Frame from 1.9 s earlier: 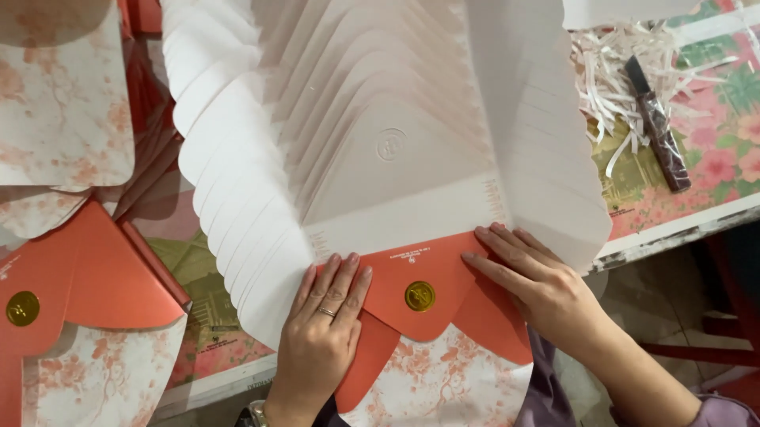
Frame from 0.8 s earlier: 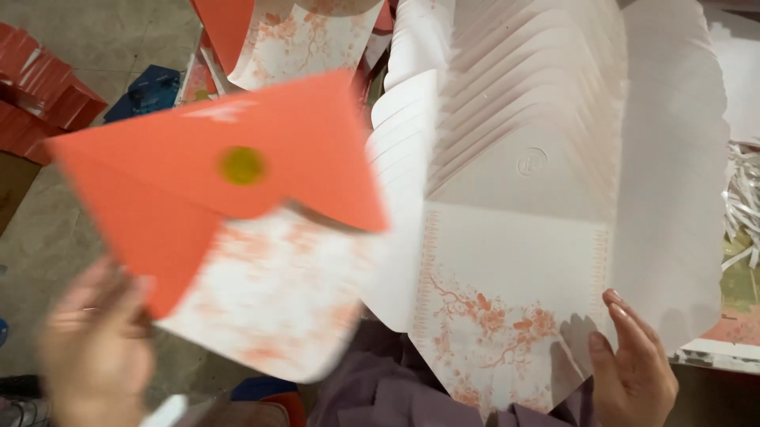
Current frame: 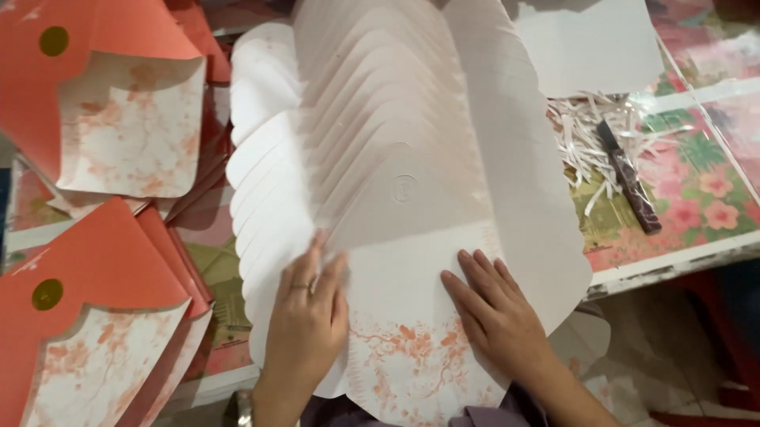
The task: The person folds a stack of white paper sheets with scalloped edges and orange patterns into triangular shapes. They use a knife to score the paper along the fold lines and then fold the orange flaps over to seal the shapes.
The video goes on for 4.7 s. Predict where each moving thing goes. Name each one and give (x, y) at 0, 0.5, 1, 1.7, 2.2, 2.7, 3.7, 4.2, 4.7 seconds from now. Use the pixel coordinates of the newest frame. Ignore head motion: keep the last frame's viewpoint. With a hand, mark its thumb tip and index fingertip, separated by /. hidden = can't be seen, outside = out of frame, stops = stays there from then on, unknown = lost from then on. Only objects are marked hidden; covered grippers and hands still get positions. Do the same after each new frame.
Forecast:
orange and white floral envelope with gold seal: (410, 291) (413, 288) (407, 293) (418, 302) (427, 312) (420, 309) (418, 312) stops
left hand: (341, 293)/(348, 260) (341, 289)/(353, 263) (340, 282)/(337, 248) (347, 274)/(346, 257) (338, 280)/(342, 268) (334, 286)/(340, 269) (314, 281)/(314, 278) (320, 288)/(331, 284) (316, 288)/(332, 285)
right hand: (460, 304)/(445, 277) (473, 239)/(471, 202) (461, 246)/(470, 206) (502, 237)/(499, 215) (497, 222)/(485, 200) (470, 182)/(462, 174) (504, 247)/(498, 248) (562, 274)/(567, 256) (498, 282)/(494, 255)

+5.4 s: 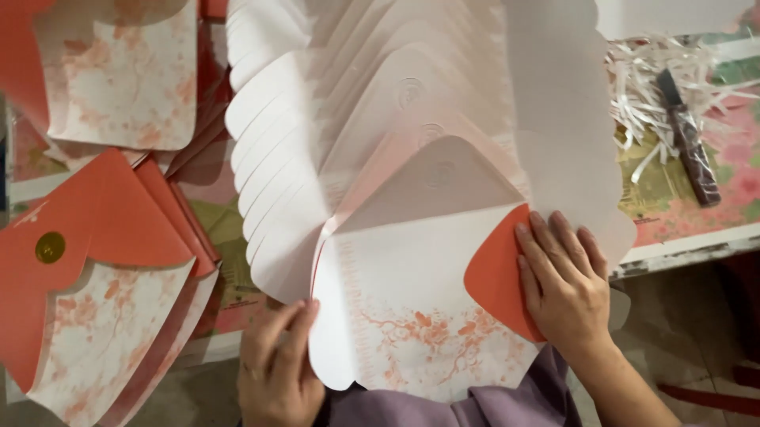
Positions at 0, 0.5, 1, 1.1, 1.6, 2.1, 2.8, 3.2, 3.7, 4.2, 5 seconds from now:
orange and white floral envelope with gold seal: (430, 285) (444, 288) (446, 286) (447, 291) (449, 287) (445, 295) (441, 297) (451, 303) (15, 249) (53, 270) (53, 270)
orange and white floral envelope with gold seal: (422, 128) (422, 128) (422, 128) (422, 128) (422, 128) (422, 128) (422, 128) (422, 128) (422, 128) (426, 270) (425, 289)
left hand: (310, 337)/(316, 308) (378, 306)/(346, 255) (364, 291)/(352, 253) (357, 283)/(349, 255) (361, 278)/(350, 229) (361, 277)/(365, 236) (392, 299)/(425, 268) (361, 367)/(349, 324) outside (174, 335)/(150, 305) (321, 262)/(319, 259)
right hand: (527, 252)/(521, 226) (527, 253)/(519, 231) (522, 253)/(517, 233) (520, 254)/(520, 234) (520, 247)/(524, 239) (516, 251)/(501, 225) (476, 319)/(454, 290) (514, 318)/(515, 295) (547, 281)/(540, 284) (477, 280)/(465, 247) (527, 222)/(517, 209)

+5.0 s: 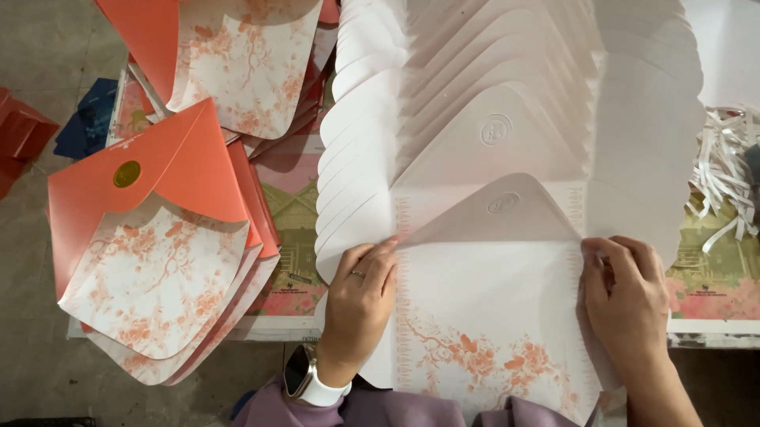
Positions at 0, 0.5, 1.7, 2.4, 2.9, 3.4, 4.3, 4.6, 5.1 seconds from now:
orange and white floral envelope with gold seal: (154, 216) (154, 216) (460, 300) (434, 304) (438, 300) (443, 302) (363, 277) (167, 216) (172, 210)
orange and white floral envelope with gold seal: (489, 306) (491, 302) (514, 203) (514, 203) (514, 203) (514, 203) (514, 203) (514, 203) (513, 293)
left hand: (395, 259)/(396, 256) (314, 219)/(292, 191) (493, 299)/(529, 261) (441, 278)/(482, 242) (467, 294)/(498, 251) (475, 309)/(491, 259) (254, 355)/(259, 331) (54, 308)/outside outside
right hand: (594, 262)/(585, 247) (589, 257)/(586, 246) (548, 307)/(541, 258) (514, 321)/(524, 282) (533, 295)/(546, 255) (528, 275)/(545, 232) (542, 336)/(551, 286) (567, 407)/(547, 358) (610, 397)/(588, 372)

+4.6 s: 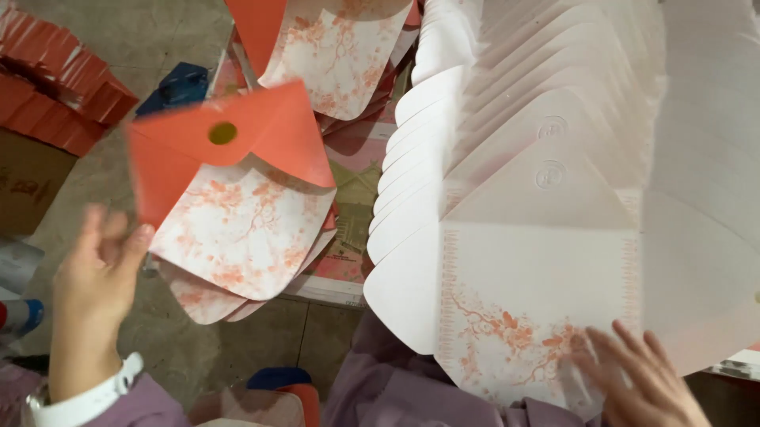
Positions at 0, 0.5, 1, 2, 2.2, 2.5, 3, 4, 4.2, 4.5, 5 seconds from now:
orange and white floral envelope with gold seal: (537, 282) (575, 287) (595, 306) (536, 272) (535, 270) (538, 271) (530, 283) (521, 294) (517, 297) (520, 295) (522, 305)
left hand: (146, 232)/(93, 209) outside/(499, 378) outside/(539, 415) (431, 229)/(446, 228) (433, 232)/(445, 230) (438, 235)/(447, 231) (413, 253)/(413, 236) (446, 263)/(444, 238) (442, 263)/(442, 243) (448, 262)/(458, 206) (462, 267)/(487, 232)
right hand: (591, 409)/(576, 354) (639, 396)/(618, 371) outside/(588, 400) (629, 267)/(628, 252) (659, 301)/(670, 277) (742, 343)/(740, 328) (615, 294)/(618, 264) (606, 289)/(607, 267) (596, 288)/(601, 275) (600, 286)/(628, 222) (605, 301)/(573, 271)

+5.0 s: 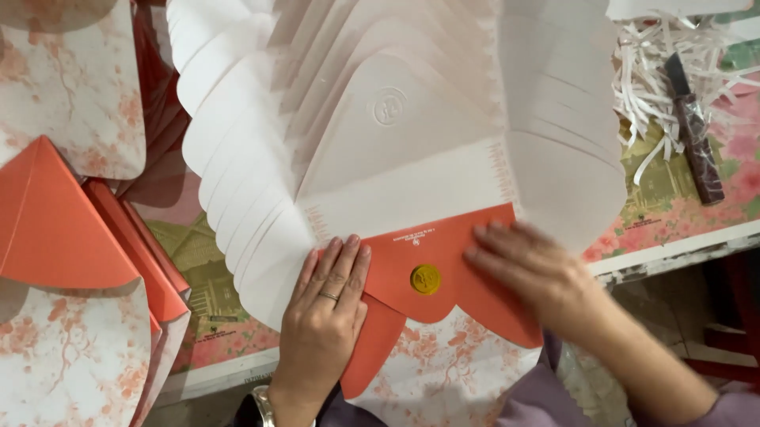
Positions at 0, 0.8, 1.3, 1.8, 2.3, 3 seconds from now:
orange and white floral envelope with gold seal: (433, 308) (425, 298) (26, 279) stops
white scalloped envelope sheet with orange floral print: (404, 190) (404, 190) (404, 190) (419, 286) (414, 283) (406, 289)
left hand: (359, 292)/(367, 253) (307, 387)/(307, 359) outside (325, 275)/(325, 242) (326, 272)/(329, 235) (325, 274)/(311, 229)
right hand: (509, 277)/(469, 260) (520, 300)/(527, 287) (481, 285)/(482, 260) (488, 291)/(471, 267) (483, 185)/(467, 150) (409, 192)/(416, 183)

